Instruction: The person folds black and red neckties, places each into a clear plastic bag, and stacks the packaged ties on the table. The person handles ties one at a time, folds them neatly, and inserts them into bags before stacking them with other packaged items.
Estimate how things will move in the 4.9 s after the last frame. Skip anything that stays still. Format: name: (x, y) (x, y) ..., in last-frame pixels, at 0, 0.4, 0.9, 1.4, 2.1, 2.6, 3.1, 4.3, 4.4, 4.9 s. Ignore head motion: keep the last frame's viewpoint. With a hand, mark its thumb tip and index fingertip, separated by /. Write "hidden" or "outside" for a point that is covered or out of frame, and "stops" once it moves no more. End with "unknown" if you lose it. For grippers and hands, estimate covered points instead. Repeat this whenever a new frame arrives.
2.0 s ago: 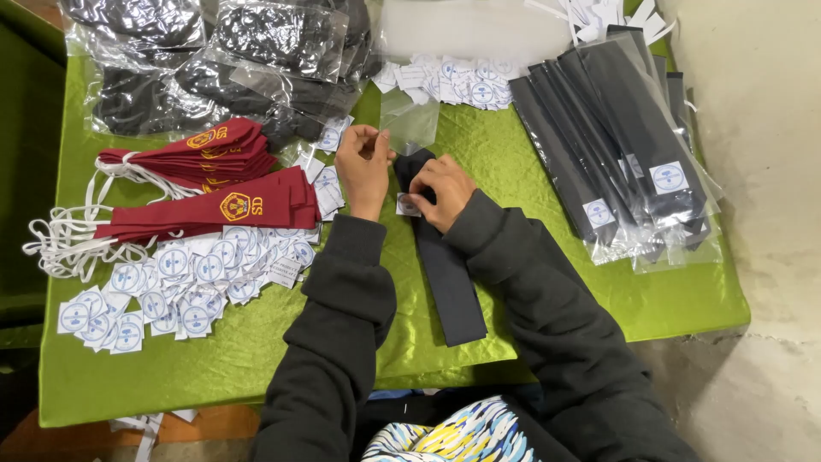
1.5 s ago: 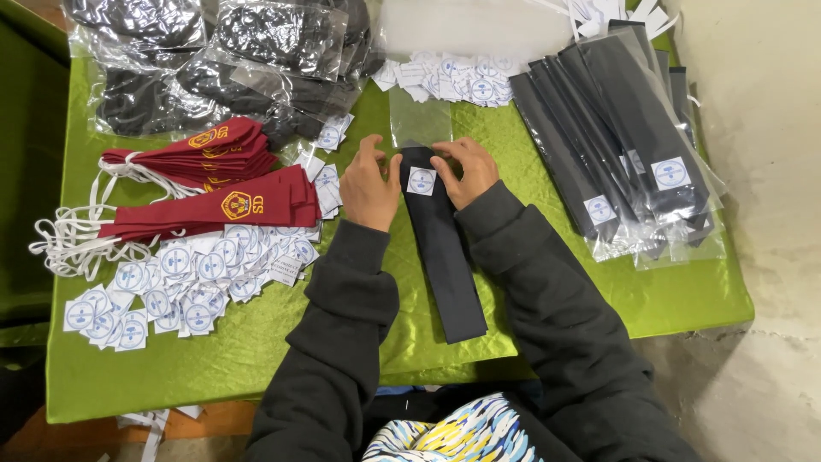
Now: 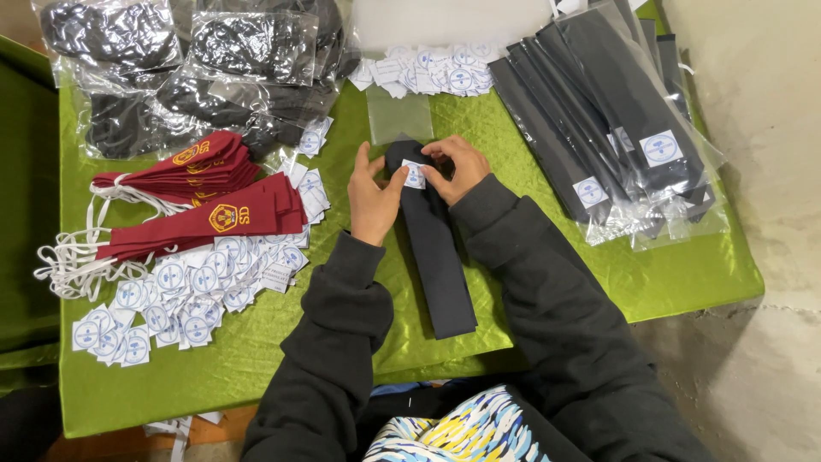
black necktie: (432, 240) (434, 238) (435, 243) (438, 244) (436, 240) (432, 235) (432, 237) (441, 256) (442, 256) (446, 244)
white label with blue logo: (414, 175) (417, 177) (418, 181) (424, 183) (421, 176) (418, 174) (417, 177) (422, 189) (422, 190) (428, 179)
left hand: (400, 167)/(362, 145) (415, 182)/(387, 137) (419, 177)/(383, 135) (417, 189)/(395, 145) (407, 158)/(412, 148) (409, 166)/(402, 146) (405, 166)/(401, 148) (371, 132)/(371, 127) (376, 129)/(363, 122) (388, 128)/(374, 127)
right hand: (424, 167)/(424, 152) (433, 158)/(432, 144) (425, 166)/(428, 140) (427, 175)/(426, 144) (424, 161)/(428, 160) (416, 168)/(422, 155) (420, 159)/(423, 137) (417, 172)/(430, 162) (414, 175)/(429, 166) (419, 158)/(445, 169)

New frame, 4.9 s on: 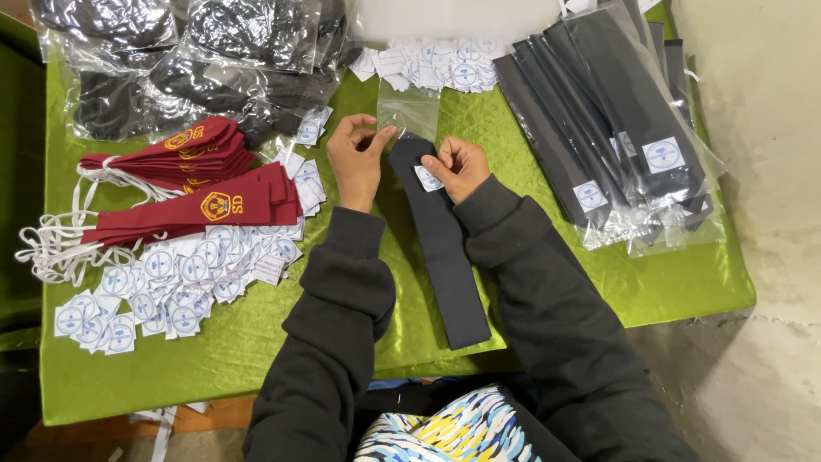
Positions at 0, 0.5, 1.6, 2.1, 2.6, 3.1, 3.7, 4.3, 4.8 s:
clear plastic bag: (408, 105) (403, 108) (391, 108) (401, 109) (384, 108) (376, 114) (377, 112) (381, 122) (390, 127)
white label with blue logo: (428, 177) (432, 170) (439, 163) (436, 168) (441, 159) (444, 162) (426, 177) (419, 177) (413, 184)
left hand: (391, 123)/(376, 121) (422, 149)/(405, 131) (409, 156)/(396, 121) (389, 149)/(387, 113) (404, 162)/(413, 128) (408, 167)/(422, 124) (401, 145)/(346, 128) (402, 146)/(399, 125) (404, 157)/(394, 125)
right hand: (421, 155)/(447, 168) (428, 151)/(450, 162) (432, 141)/(433, 139) (429, 147)/(429, 136) (441, 140)/(449, 121) (440, 145)/(439, 131) (423, 155)/(425, 146) (421, 164)/(430, 124) (422, 190)/(442, 192)

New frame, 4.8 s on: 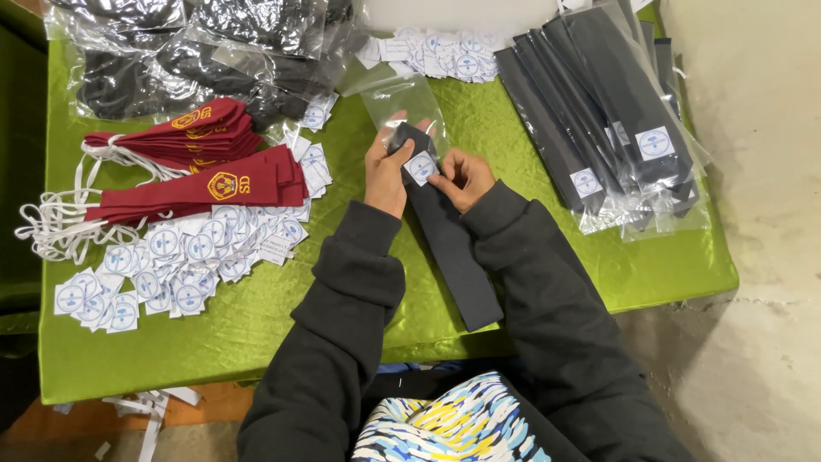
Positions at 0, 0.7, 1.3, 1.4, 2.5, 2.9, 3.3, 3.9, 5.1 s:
black necktie: (444, 228) (446, 223) (444, 220) (445, 217) (411, 180) (413, 187) (428, 192) (424, 194) (421, 191)
clear plastic bag: (400, 112) (400, 119) (402, 135) (408, 145) (407, 172) (412, 177) (428, 186) stops
white label with blue logo: (421, 168) (423, 153) (423, 151) (427, 148) (390, 123) (396, 126) (429, 132) (431, 134) (440, 126)
left hand: (414, 140)/(405, 109) (410, 143)/(395, 118) (422, 169)/(402, 145) (432, 191)/(410, 161) (424, 241)/(404, 210) (441, 263)/(415, 217) (429, 271)/(404, 217) (424, 312)/(415, 276) (410, 279)/(410, 254)
right hand: (429, 175)/(448, 178) (433, 186)/(455, 186) (454, 226)/(471, 228) (456, 224)/(474, 225) (462, 259)/(456, 257) (455, 265)/(459, 269) (449, 283)/(442, 284) (424, 265)/(397, 256) (403, 202)/(387, 158)

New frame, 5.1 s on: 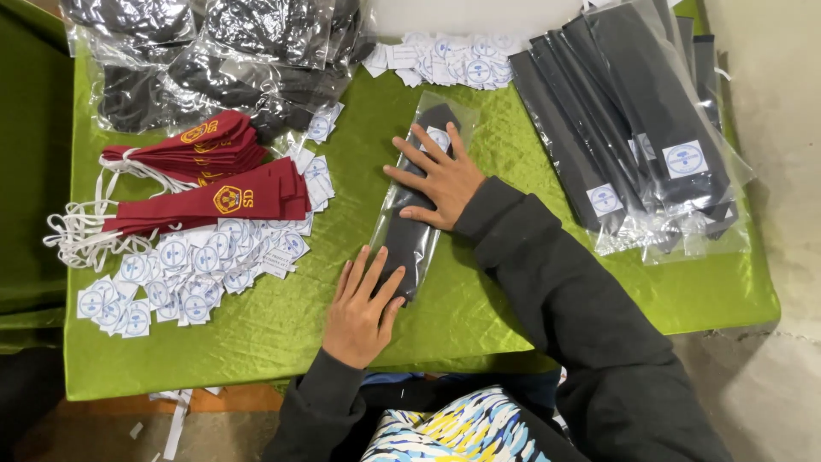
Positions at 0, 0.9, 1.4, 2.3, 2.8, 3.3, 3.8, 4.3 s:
black necktie: (417, 205) (403, 205) (399, 214) (402, 207) (402, 218) (397, 229) (323, 334) (401, 236)
clear plastic bag: (419, 200) (406, 200) (403, 209) (404, 201) (405, 210) (401, 222) (331, 323) (406, 232)
white label with blue logo: (437, 139) (424, 138) (425, 146) (422, 142) (426, 143) (415, 172) (412, 273) (502, 271)
left hand: (401, 297)/(403, 270) (403, 297)/(405, 268) (398, 294)/(402, 266) (398, 293)/(402, 265) (410, 302)/(404, 266) (394, 300)/(383, 272) (297, 290)/(292, 243) (260, 228)/(300, 207)
right hand: (399, 217)/(384, 170) (399, 174)/(391, 132) (386, 246)/(367, 194) (409, 140)/(413, 100) (399, 207)/(391, 166) (417, 271)/(382, 256) (357, 351)/(316, 288) (471, 223)/(469, 210)

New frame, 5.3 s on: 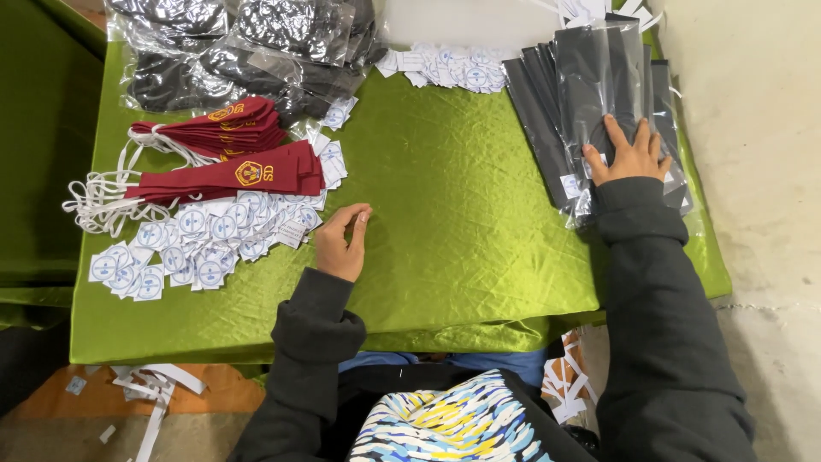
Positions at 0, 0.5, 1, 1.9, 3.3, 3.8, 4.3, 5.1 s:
black necktie: (584, 109) (575, 105) (559, 103) (559, 103) (578, 89) (574, 99) stops
clear plastic bag: (585, 113) (576, 110) (560, 108) (560, 108) (578, 95) (575, 105) stops
white label with blue logo: (554, 183) (574, 166) (553, 161) (553, 161) (569, 151) (581, 156) stops
red necktie with yellow emblem: (223, 177) (223, 177) hidden hidden hidden hidden (224, 177) (398, 161)
left hand: (364, 215)/(366, 206) (358, 214)/(367, 209) (359, 211)/(367, 207) (360, 212)/(367, 208) (569, 133)/(550, 96) (544, 166)/(540, 139) (308, 178)/(283, 158) (455, 181)/(446, 162)
right hand: (586, 148)/(608, 119) (559, 165)/(569, 135) (527, 154)/(544, 118) (448, 164)/(455, 135) (640, 147)/(661, 124) (615, 150)/(617, 126) (424, 205)/(416, 165) (449, 157)/(442, 171)

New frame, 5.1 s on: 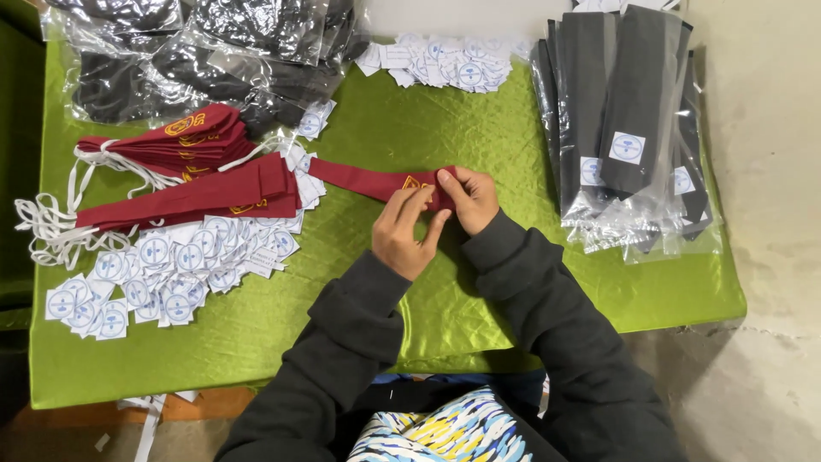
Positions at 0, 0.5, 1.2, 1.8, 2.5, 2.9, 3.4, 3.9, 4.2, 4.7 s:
red necktie with yellow emblem: (382, 185) (371, 177) (393, 177) (401, 168) (415, 139) (423, 141) (422, 141) (423, 152) (423, 155) (416, 161)
left hand: (447, 207)/(436, 187) (384, 162)/(400, 151) (390, 166)/(403, 173) (406, 178)/(408, 167) (420, 184)/(420, 168) (417, 185)/(420, 168) (409, 180)/(415, 170) (411, 183)/(419, 172) (417, 186)/(423, 171) (411, 183)/(419, 182)
right hand: (441, 172)/(433, 187) (411, 203)/(414, 202) (424, 171)/(434, 192) (414, 192)/(422, 206) (438, 164)/(433, 197) (435, 163)/(429, 194) (446, 156)/(426, 180) (438, 161)/(430, 186) (432, 169)/(436, 194) (415, 179)/(432, 200)

